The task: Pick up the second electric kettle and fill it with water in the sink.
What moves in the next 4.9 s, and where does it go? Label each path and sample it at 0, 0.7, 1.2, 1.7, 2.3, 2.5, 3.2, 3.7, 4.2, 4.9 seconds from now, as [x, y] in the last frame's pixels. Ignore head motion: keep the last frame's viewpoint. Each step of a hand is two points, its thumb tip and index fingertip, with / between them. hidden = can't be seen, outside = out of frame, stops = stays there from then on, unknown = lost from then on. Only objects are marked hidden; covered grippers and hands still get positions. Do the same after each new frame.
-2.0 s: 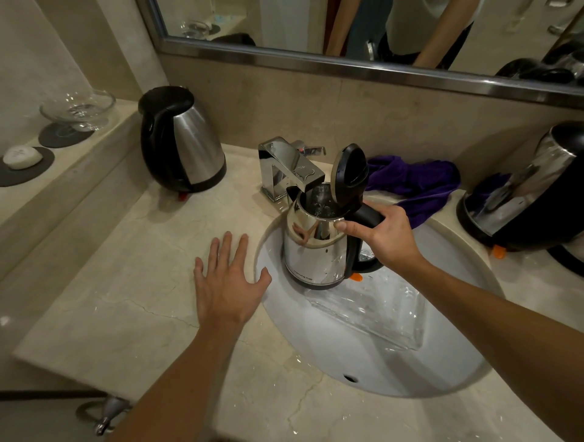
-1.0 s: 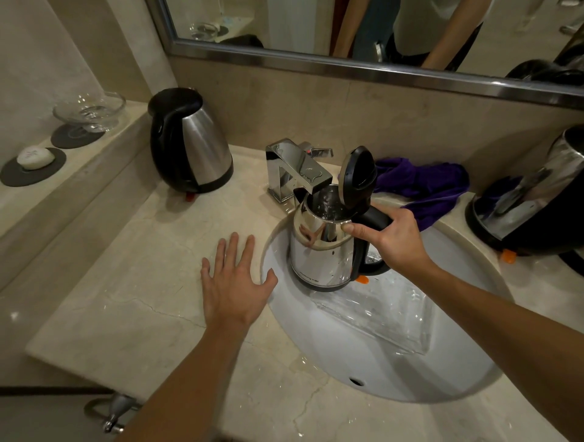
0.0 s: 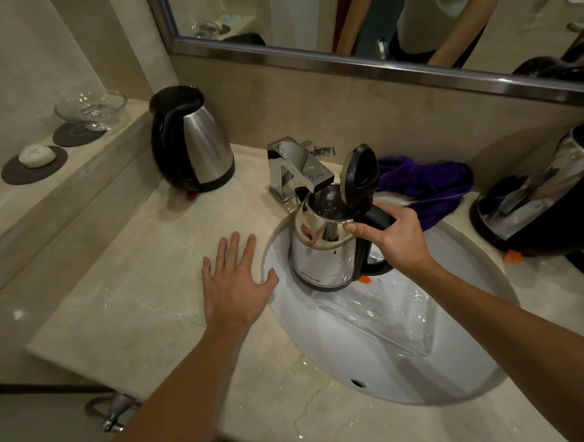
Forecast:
left hand: [272, 265]/[248, 229] [271, 266]/[248, 229] [273, 265]/[248, 229] [273, 265]/[248, 229] [272, 265]/[248, 229] [272, 265]/[247, 229] [272, 265]/[248, 229] [272, 266]/[249, 229] [273, 265]/[248, 229] [269, 243]/[256, 215]

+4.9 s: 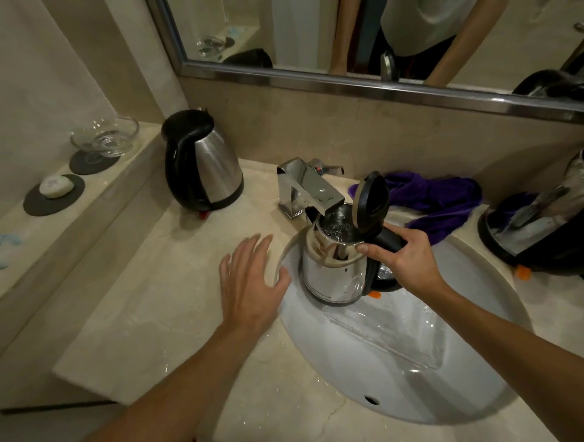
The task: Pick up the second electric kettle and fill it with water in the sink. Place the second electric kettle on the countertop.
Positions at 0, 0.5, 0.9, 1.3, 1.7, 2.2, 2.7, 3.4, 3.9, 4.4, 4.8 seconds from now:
steel electric kettle with black handle: [342, 258] [343, 257] [343, 258] [360, 276] [415, 309] [322, 328] [228, 238] [224, 228] [229, 209] [229, 198] [227, 198]
left hand: [281, 266]/[268, 236] [352, 165]/[346, 167] [358, 149]/[341, 178] [429, 165]/[402, 143] [413, 227]/[388, 188] [294, 220]/[301, 231] [214, 180]/[223, 184] [219, 195]/[211, 210] [215, 173]/[203, 180] [220, 159]/[207, 166] [232, 133]/[212, 120]
right hand: [362, 247]/[362, 227] [360, 246]/[362, 225] [360, 249]/[363, 223] [373, 267]/[390, 242] [440, 313]/[471, 268] [344, 326]/[378, 273] [231, 242]/[266, 204] [226, 209]/[265, 192] [194, 187]/[255, 188] [203, 173]/[265, 178] [232, 200]/[280, 179]

